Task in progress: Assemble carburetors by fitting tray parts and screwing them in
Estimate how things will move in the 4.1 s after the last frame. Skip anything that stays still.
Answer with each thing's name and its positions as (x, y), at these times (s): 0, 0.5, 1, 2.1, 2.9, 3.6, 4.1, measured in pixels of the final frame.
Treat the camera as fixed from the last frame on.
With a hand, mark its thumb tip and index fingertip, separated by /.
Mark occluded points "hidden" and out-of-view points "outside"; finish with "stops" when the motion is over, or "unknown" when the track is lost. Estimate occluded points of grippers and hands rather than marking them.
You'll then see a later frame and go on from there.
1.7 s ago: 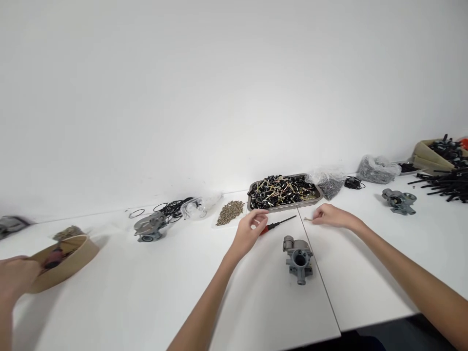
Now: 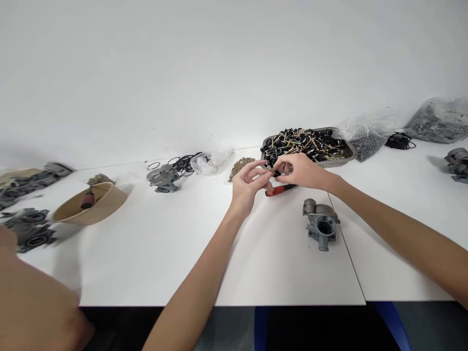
grey metal carburetor: (321, 223) (321, 223) (318, 224) (311, 207) (317, 207) (318, 209) (322, 217)
thin brass shaft: (269, 171) (272, 173) (289, 186) (298, 195) (311, 203) (318, 209) (326, 217)
black lever piece: (278, 172) (274, 172) (281, 178) (290, 184) (305, 200) (305, 202) (307, 211)
left hand: (273, 174)/(267, 164) (280, 177)/(272, 173) (287, 179)/(282, 181) (296, 186)/(289, 184) (307, 198)/(306, 195) (309, 201)/(302, 200) (308, 211)/(305, 211)
right hand: (280, 178)/(275, 175) (276, 174)/(278, 172) (303, 203)/(299, 205) (310, 182)/(304, 187) (311, 184)/(303, 184) (310, 186)/(300, 186) (309, 193)/(297, 194)

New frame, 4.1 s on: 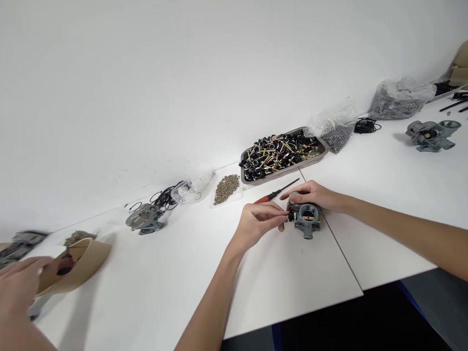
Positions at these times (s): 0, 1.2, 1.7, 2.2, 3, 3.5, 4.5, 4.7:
red-handled screwdriver: (273, 195) (181, 191) (180, 199) (194, 194) stops
thin brass shaft: (308, 217) (310, 229) (310, 229) (310, 229) (310, 229) (310, 229) hidden hidden
black lever piece: (290, 215) (292, 232) stops
round brass disc: hidden hidden hidden hidden (303, 143) (298, 193) (310, 226) (311, 226)
left hand: (289, 217)/(288, 216) (167, 185)/(172, 193) (170, 185)/(168, 194) (186, 185)/(179, 190) stops
right hand: (288, 197)/(280, 199) (285, 195)/(285, 202) (306, 87)/(305, 100) (316, 134)/(312, 136) (301, 147)/(302, 145) (294, 189)/(297, 190) (306, 226)/(297, 216) (306, 224)/(294, 217)

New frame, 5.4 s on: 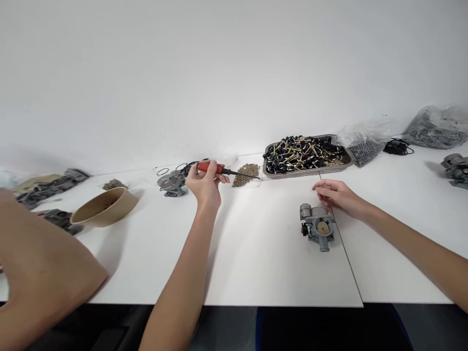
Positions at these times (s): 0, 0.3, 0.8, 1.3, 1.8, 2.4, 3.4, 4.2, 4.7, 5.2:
red-handled screwdriver: (223, 171) (241, 172) (271, 181) (271, 181) (270, 181) (269, 180) hidden hidden hidden (307, 174)
tiny brass screw: (260, 178) (279, 182) (309, 196) (309, 194) (308, 194) (309, 194) hidden hidden hidden (320, 203)
left hand: (218, 160)/(213, 165) (235, 160)/(230, 166) (265, 169)/(259, 174) stops
right hand: (314, 190)/(315, 192) (313, 188)/(312, 188) (308, 201)/(305, 201) (309, 197)/(305, 203) (309, 195)/(309, 207) (307, 200)/(307, 197) (321, 253)/(296, 224) (313, 250)/(299, 233) stops

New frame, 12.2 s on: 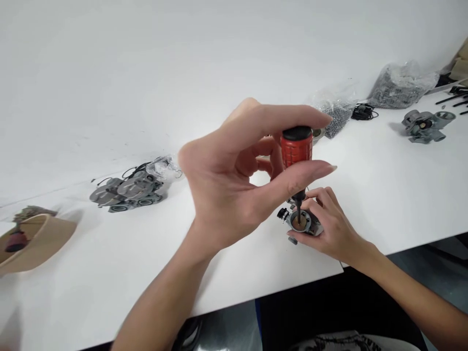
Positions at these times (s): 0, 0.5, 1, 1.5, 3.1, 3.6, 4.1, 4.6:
red-handled screwdriver: (298, 177) (296, 180) (304, 182) (303, 168) (250, 170) (252, 176) stops
grey metal carburetor: (140, 189) (140, 189) (140, 189) (140, 189) (140, 189) (140, 189) (140, 189) (78, 188)
left hand: (326, 169)/(328, 128) (300, 164)/(326, 131) (300, 169)/(342, 131) (319, 186)/(317, 141) (239, 163)/(233, 166) (243, 168)/(240, 169) (249, 174)/(244, 170) (163, 171)/(157, 162)
right hand: (290, 228)/(299, 214) (291, 228)/(299, 216) (291, 230)/(301, 218) (291, 230)/(300, 218) (301, 227)/(297, 215) unknown

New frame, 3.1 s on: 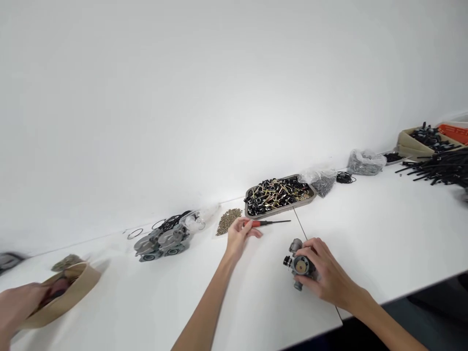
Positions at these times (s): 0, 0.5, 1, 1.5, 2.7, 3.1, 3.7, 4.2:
grey metal carburetor: (301, 264) hidden hidden hidden (400, 186) (400, 186) hidden hidden
grey metal carburetor: (174, 240) (174, 240) (174, 240) (178, 234) (292, 237) (294, 241) stops
left hand: (256, 219)/(250, 220) (258, 222)/(254, 222) (261, 226)/(257, 223) (198, 225)/(195, 218) (293, 238)/(287, 221) (290, 243)/(290, 226) stops

